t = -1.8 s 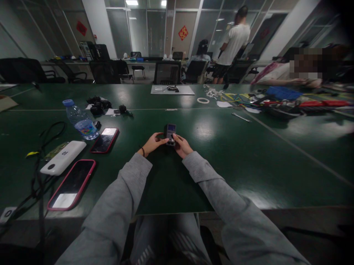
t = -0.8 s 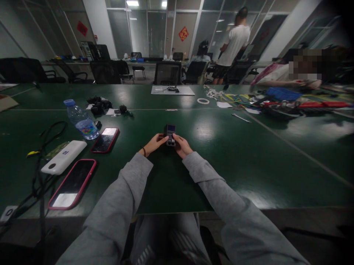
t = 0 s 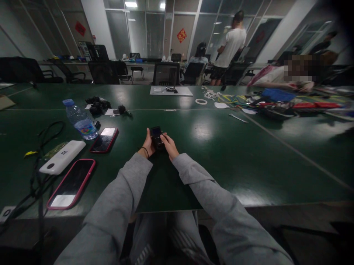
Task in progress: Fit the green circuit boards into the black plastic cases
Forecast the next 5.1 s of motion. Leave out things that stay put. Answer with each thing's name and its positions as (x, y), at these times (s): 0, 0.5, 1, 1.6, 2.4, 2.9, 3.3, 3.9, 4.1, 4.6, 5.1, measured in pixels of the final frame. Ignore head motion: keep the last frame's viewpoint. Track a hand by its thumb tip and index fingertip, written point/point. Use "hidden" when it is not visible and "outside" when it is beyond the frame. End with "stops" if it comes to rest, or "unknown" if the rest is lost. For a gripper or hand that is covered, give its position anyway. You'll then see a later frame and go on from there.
black plastic case: (157, 138) (157, 136) (156, 136) (156, 137) (157, 138) (171, 128) (170, 132) (164, 135) stops
left hand: (148, 127)/(164, 132) (148, 126)/(164, 132) (148, 125)/(163, 131) (148, 128)/(162, 131) (149, 128)/(163, 132) (146, 128)/(160, 130) (146, 126)/(160, 129) (154, 128)/(163, 131) stops
right hand: (161, 135)/(159, 134) (156, 140)/(162, 130) (151, 145)/(158, 132) (151, 146)/(157, 134) (155, 144)/(158, 135) (169, 134)/(176, 123) (169, 136)/(173, 126) (163, 138)/(166, 129) (166, 137)/(164, 130) (166, 136)/(170, 128) (163, 136)/(166, 130)

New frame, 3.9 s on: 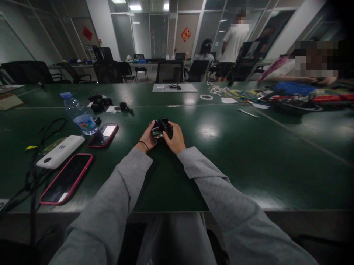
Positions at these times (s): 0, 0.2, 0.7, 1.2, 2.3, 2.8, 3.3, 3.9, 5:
black plastic case: (165, 128) (164, 128) (166, 129) (165, 128) (165, 128) (165, 128) (164, 127) (167, 128) (190, 127)
right hand: (164, 132)/(167, 122) (166, 130)/(165, 122) (167, 129)/(171, 121) (164, 130)/(168, 125) (163, 130)/(168, 124) (163, 130)/(168, 125) (166, 129)/(167, 121) (173, 123)/(172, 121) (194, 126)/(195, 125)

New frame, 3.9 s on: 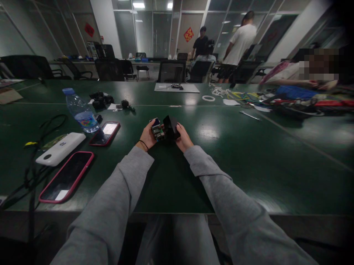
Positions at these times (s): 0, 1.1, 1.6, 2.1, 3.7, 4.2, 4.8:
black plastic case: (171, 128) (194, 128) (233, 141) (327, 172) (327, 172) (286, 153) (266, 145)
left hand: (155, 120)/(162, 122) (156, 120)/(163, 121) (155, 119)/(163, 122) (153, 119)/(162, 122) (160, 120)/(171, 123) (160, 119)/(171, 123) (163, 121)/(172, 124)
right hand: (177, 124)/(175, 121) (198, 127)/(199, 126) unknown

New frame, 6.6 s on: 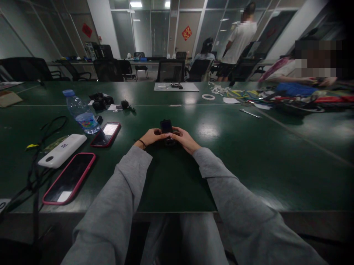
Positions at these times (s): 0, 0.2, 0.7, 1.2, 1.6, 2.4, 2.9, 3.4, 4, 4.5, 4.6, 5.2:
left hand: (169, 135)/(164, 135) (169, 135)/(165, 134) (167, 131)/(166, 131) (167, 131)/(166, 130) (168, 130)/(166, 130) (167, 131)/(166, 131) (167, 131)/(166, 130) (167, 131)/(165, 130) (167, 131)/(166, 130) (168, 130)/(166, 130) (168, 129)/(166, 130) (157, 119)/(174, 127)

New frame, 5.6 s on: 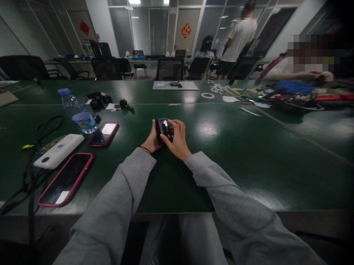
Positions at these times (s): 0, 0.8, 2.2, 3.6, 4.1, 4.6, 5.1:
green circuit board with small screen: (164, 129) (164, 128) (156, 130) stops
left hand: (155, 118)/(173, 126) (153, 118)/(171, 125) (149, 120)/(165, 120) (150, 120)/(165, 120) (152, 120)/(166, 121) (151, 119)/(165, 118) (151, 119)/(164, 117)
right hand: (162, 135)/(168, 121) (160, 138)/(167, 122) (168, 131)/(168, 120) stops

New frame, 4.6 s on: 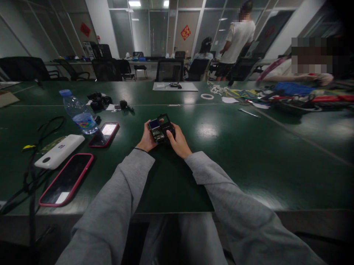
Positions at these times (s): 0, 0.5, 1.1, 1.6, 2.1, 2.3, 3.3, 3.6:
black plastic case: (166, 126) (166, 126) (168, 125) (174, 123) (176, 124) (177, 124) (337, 171) (337, 171)
right hand: (168, 131)/(169, 123) (168, 131)/(170, 121) (167, 132)/(169, 120) (179, 124)/(180, 117) unknown

